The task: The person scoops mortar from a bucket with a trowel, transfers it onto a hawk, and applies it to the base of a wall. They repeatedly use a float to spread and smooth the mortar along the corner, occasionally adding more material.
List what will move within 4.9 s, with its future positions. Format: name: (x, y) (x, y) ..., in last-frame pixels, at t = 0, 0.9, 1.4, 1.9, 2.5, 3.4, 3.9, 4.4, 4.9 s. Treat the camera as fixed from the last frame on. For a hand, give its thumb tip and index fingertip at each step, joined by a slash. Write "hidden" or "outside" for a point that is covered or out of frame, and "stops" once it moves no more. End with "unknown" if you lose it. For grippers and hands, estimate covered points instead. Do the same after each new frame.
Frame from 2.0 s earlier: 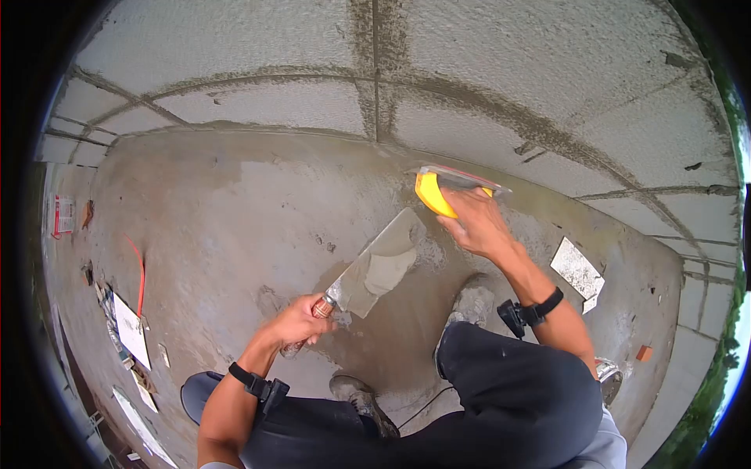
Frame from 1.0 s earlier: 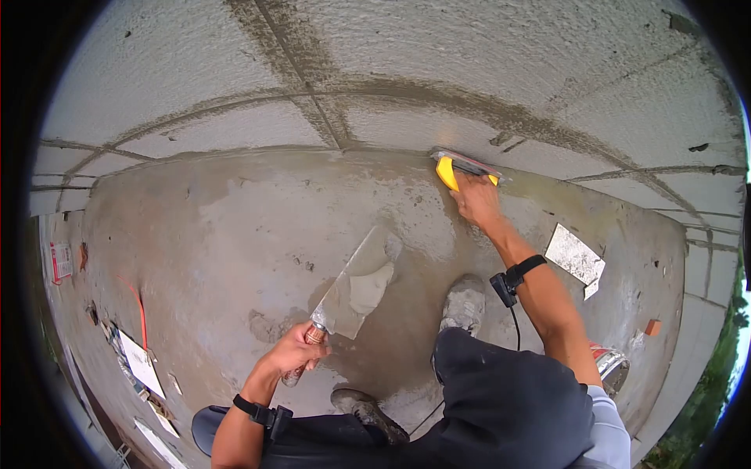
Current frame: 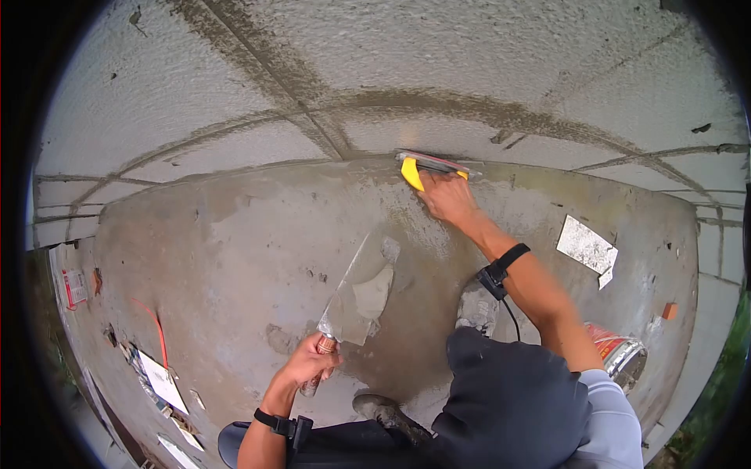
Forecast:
steel trowel with wooden handle: (354, 298) (436, 294) (453, 284) (453, 277) (443, 264) (459, 268) (467, 283) (473, 266) (472, 269)
float with yellow handle: (432, 168) (545, 267) (545, 298) (555, 274) (513, 185) (593, 184) (569, 250) (552, 307) (559, 332)
left hand: (342, 362)/(336, 350) (421, 346)/(416, 334) (422, 349)/(419, 337) (424, 333)/(420, 320) (418, 326)/(411, 316) (439, 325)/(435, 315) (446, 347)/(441, 335) (450, 352)/(445, 339) (444, 347)/(439, 332)
right hand: (424, 194)/(428, 178) (569, 283)/(539, 263) (562, 316)/(543, 301) (557, 317)/(554, 281) (504, 210)/(507, 195) (586, 202)/(589, 191) (583, 269)/(565, 258) (568, 320)/(547, 306) (565, 363)/(566, 328)

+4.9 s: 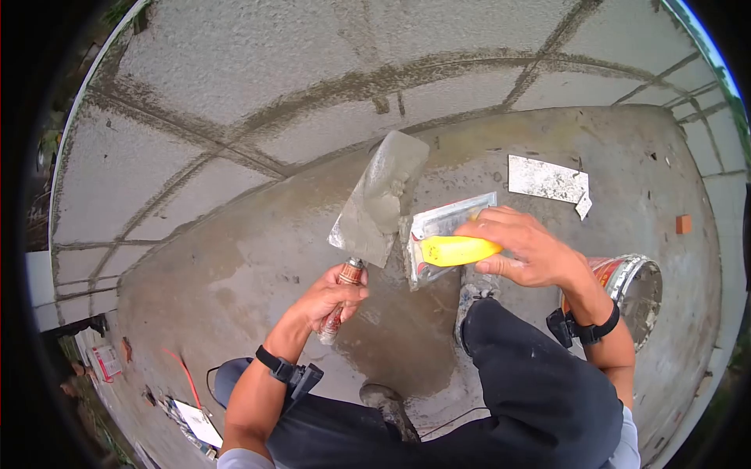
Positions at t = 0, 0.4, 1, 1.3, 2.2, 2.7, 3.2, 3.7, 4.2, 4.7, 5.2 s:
steel trowel with wooden handle: (372, 217) (371, 215) (355, 208) (320, 214) (316, 244) (295, 272) (276, 290) (279, 286) (275, 295) (260, 298) (297, 272)
float with yellow handle: (453, 242) (452, 250) (452, 242) (500, 163) (479, 129) (380, 154) (433, 133) (427, 150) (379, 163) (322, 185) (316, 249)
left hand: (367, 295)/(363, 282) (364, 292)/(360, 280) (353, 288)/(348, 278) (328, 288)/(325, 280) (325, 314)/(323, 306) (313, 343)/(311, 335) (299, 358)/(297, 350) (301, 356)/(300, 348) (298, 362)/(297, 353) (289, 359)/(285, 350) (322, 335)/(320, 328)
right hand: (478, 276)/(462, 236) (476, 272)/(464, 238) (465, 238)/(458, 222) (517, 151)/(497, 147) (497, 127)/(487, 129) (401, 149)/(390, 154) (453, 134)/(446, 135) (448, 147)/(437, 149) (394, 155)/(388, 160) (340, 174)/(332, 178) (326, 259)/(326, 235)

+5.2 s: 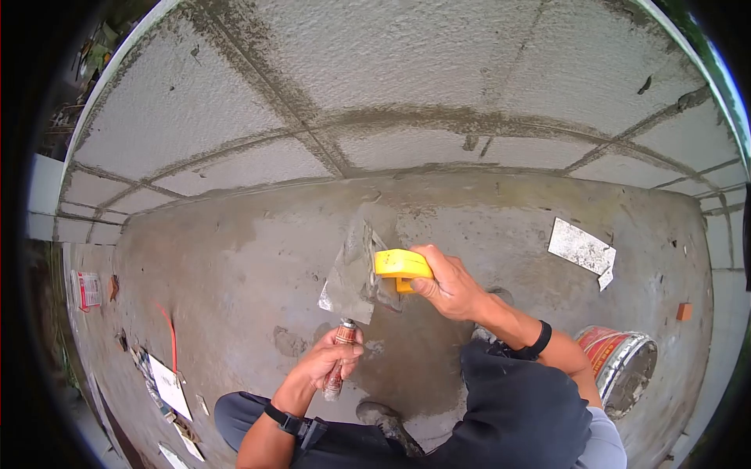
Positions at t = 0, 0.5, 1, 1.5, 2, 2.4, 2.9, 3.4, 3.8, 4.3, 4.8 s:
steel trowel with wooden handle: (351, 281) (301, 268) (295, 279) (344, 266) (398, 259) (487, 258) (501, 250) (487, 249) (501, 249) (545, 256) (519, 276)
float with yellow handle: (397, 270) (428, 246) (397, 187) (508, 188) (580, 201) (592, 256) (569, 291) (592, 305) (582, 347) (570, 361) (627, 366)
red and white mortar bucket: (617, 367) (617, 367) (617, 367) (617, 367) (617, 367) (617, 367) (617, 367) (617, 367) (617, 367) (618, 376) (654, 368)
left hand: (362, 350)/(359, 341) (324, 350)/(323, 336) (319, 350)/(317, 339) (352, 337)/(351, 326) (398, 318)/(395, 309) (461, 325)/(460, 316) (474, 331)/(474, 320) (455, 332)/(455, 321) (461, 340)/(462, 324) (502, 334)/(500, 319) (485, 351)/(482, 341)
right hand: (409, 284)/(407, 258) (428, 252)/(435, 242) (384, 213)/(391, 204) (496, 205)/(505, 197) (566, 212)/(576, 208) (609, 276)/(586, 262) (576, 306)/(557, 295) (594, 316)/(586, 313) (583, 347)/(593, 341) (568, 362)/(584, 353) (637, 358)/(635, 363)

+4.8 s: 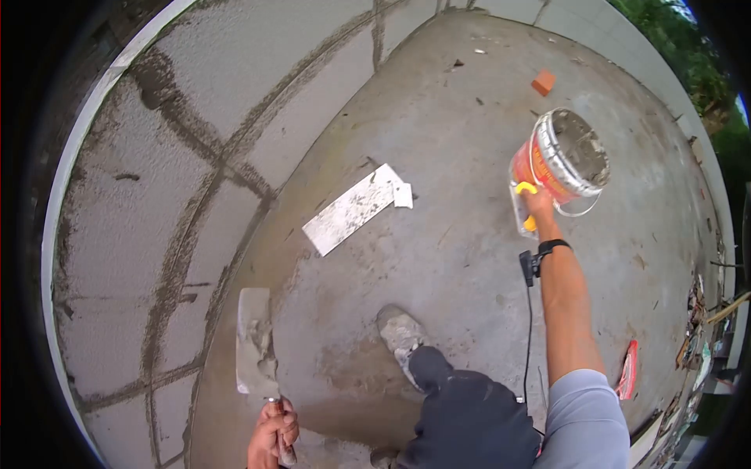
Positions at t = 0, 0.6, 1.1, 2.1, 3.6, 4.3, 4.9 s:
steel trowel with wooden handle: (258, 354) (253, 364) (252, 301) (327, 218) (326, 267) (327, 249) (336, 182)
float with yellow handle: (526, 205) (488, 257) (417, 172) (314, 156) (316, 151) (337, 119) (367, 109)
left hand: (289, 418)/(286, 410) (283, 435)/(280, 422) (271, 380)/(267, 368) (350, 251)/(342, 252) (378, 281)/(369, 282) (378, 260)/(372, 261) (375, 205)/(371, 205)
right hand: (523, 190)/(531, 191) (521, 227)/(487, 223) (422, 167)/(416, 173) (335, 164)/(320, 162) (324, 168)/(320, 157) (344, 134)/(342, 122) (380, 122)/(372, 112)

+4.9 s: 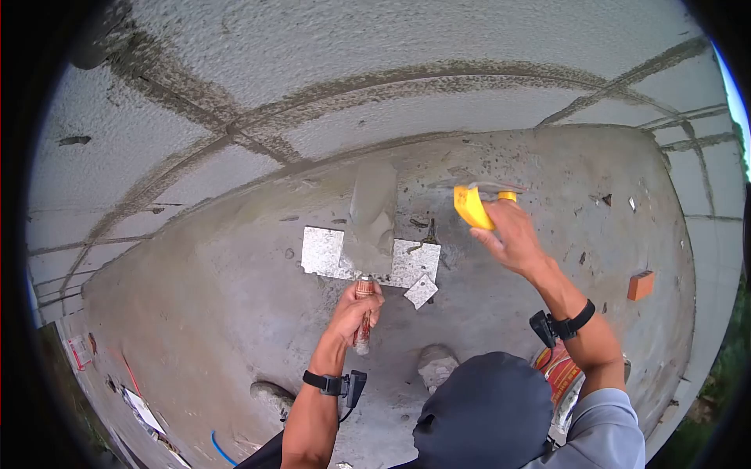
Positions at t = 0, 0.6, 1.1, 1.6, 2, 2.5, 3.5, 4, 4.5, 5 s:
steel trowel with wooden handle: (371, 232) (445, 226) (397, 271) (390, 264) (381, 266) (323, 258) (410, 236) (547, 254) hidden hidden
float with yellow handle: (479, 200) (516, 182) (521, 140) (576, 155) (535, 151) (443, 159) (476, 243) (601, 450) hidden hidden
left hand: (382, 300)/(379, 294) (411, 281)/(406, 274) (389, 335)/(386, 334) (387, 331)/(384, 325) (381, 334)/(379, 324) (340, 324)/(337, 314) (394, 319)/(390, 312) (460, 429)/(459, 402) unknown
right hand: (474, 234)/(479, 211) (508, 209)/(516, 193) (513, 160)/(519, 150) (568, 165)/(574, 159) (555, 147)/(545, 146) (466, 156)/(456, 156) (483, 261)/(495, 231) (607, 450)/(605, 438) unknown

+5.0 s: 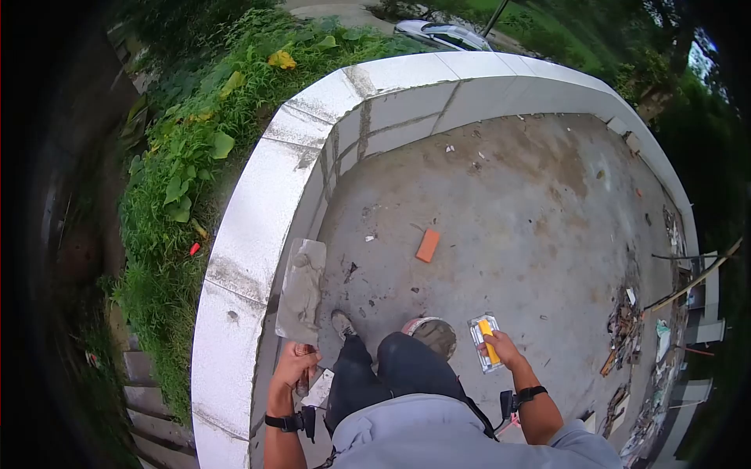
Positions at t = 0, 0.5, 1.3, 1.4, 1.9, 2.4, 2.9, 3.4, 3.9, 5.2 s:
steel trowel with wooden handle: (300, 303) (339, 160) (400, 92) (403, 105) (399, 152) (395, 159) (395, 165) (394, 170) (385, 171) (386, 169)
float with yellow handle: (488, 342) (519, 240) (515, 101) (500, 101) (452, 137) (443, 140) (441, 140) (412, 153) stops
left hand: (320, 355)/(318, 350) (354, 208)/(345, 206) (419, 114)/(413, 111) (422, 125)/(417, 122) (402, 162)/(400, 159) (398, 172)/(395, 170) (399, 176)/(396, 175) (396, 182)/(393, 182) (388, 184)/(386, 182) (372, 174)/(371, 170)
right hand: (485, 336)/(482, 338) (518, 230)/(514, 236) (517, 111)/(517, 106) (502, 111)/(502, 106) (453, 144)/(452, 141) (447, 146)/(444, 143) (445, 144)/(441, 141) (419, 156)/(414, 155) (413, 156)/(408, 151) (411, 154)/(406, 151)

